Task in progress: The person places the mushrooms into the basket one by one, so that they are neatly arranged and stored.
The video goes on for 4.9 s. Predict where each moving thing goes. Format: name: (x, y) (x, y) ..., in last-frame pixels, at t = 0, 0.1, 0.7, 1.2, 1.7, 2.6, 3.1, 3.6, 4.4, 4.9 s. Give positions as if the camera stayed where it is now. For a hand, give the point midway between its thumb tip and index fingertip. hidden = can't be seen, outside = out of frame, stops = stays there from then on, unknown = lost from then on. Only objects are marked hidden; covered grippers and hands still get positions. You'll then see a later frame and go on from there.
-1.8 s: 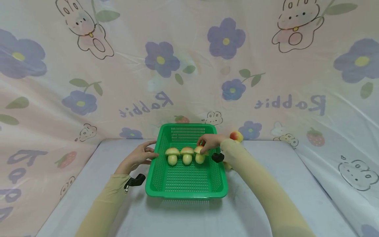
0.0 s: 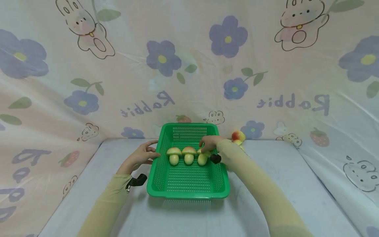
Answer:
yellow toy mushroom with reddish cap: (232, 163) (232, 163) (232, 163) (232, 163) (232, 163) (232, 163) (233, 161) (233, 160) (240, 164) (243, 165)
right hand: (202, 150) (202, 150) (202, 145) (211, 142) (225, 142) (235, 155) (235, 158) (233, 159) (239, 162) (243, 164)

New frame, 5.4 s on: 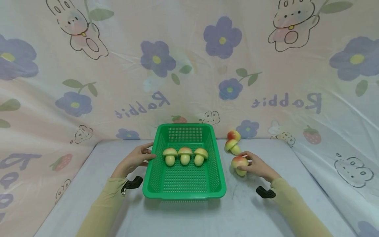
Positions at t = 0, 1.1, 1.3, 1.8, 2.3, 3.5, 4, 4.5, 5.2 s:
yellow toy mushroom with reddish cap: (240, 165) (241, 157) (240, 154) (235, 148) (224, 147) (193, 153) (182, 156) (173, 164) (171, 174)
right hand: (241, 163) (244, 154) (242, 151) (237, 145) (226, 143) (193, 150) (181, 153) (173, 160) (171, 171)

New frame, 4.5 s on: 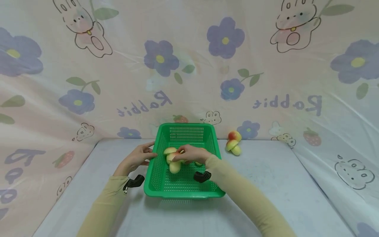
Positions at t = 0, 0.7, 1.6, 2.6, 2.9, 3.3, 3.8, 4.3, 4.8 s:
yellow toy mushroom with reddish cap: (175, 163) (172, 173) stops
right hand: (174, 158) (172, 169) (171, 170) (170, 169) (170, 167) (172, 165) (178, 156) (199, 142) (219, 136)

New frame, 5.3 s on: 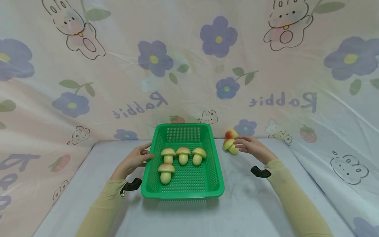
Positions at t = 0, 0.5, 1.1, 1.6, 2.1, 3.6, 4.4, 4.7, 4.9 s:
yellow toy mushroom: (230, 146) (230, 146) (230, 146) (231, 147) (230, 148) (234, 156) (238, 157) stops
right hand: (239, 140) (241, 143) (240, 143) (238, 143) (236, 143) (236, 149) (241, 149) stops

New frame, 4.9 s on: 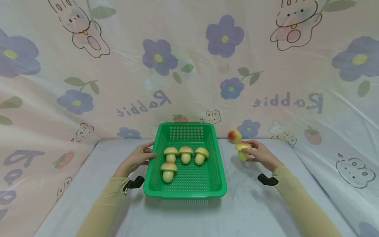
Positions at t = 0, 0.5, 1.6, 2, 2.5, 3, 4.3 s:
yellow toy mushroom: (243, 151) (241, 147) (208, 146) (196, 153) (190, 158) (189, 164) (188, 172)
right hand: (245, 147) (243, 142) (209, 142) (195, 148) (189, 153) (187, 160) (189, 170)

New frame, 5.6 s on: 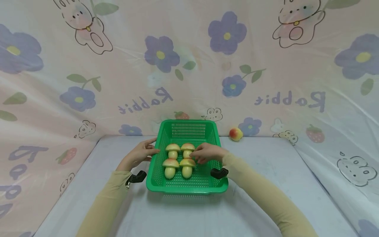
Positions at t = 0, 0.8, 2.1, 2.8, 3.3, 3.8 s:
right hand: (192, 157) (212, 145) (248, 150) (255, 147) (250, 145) (246, 141)

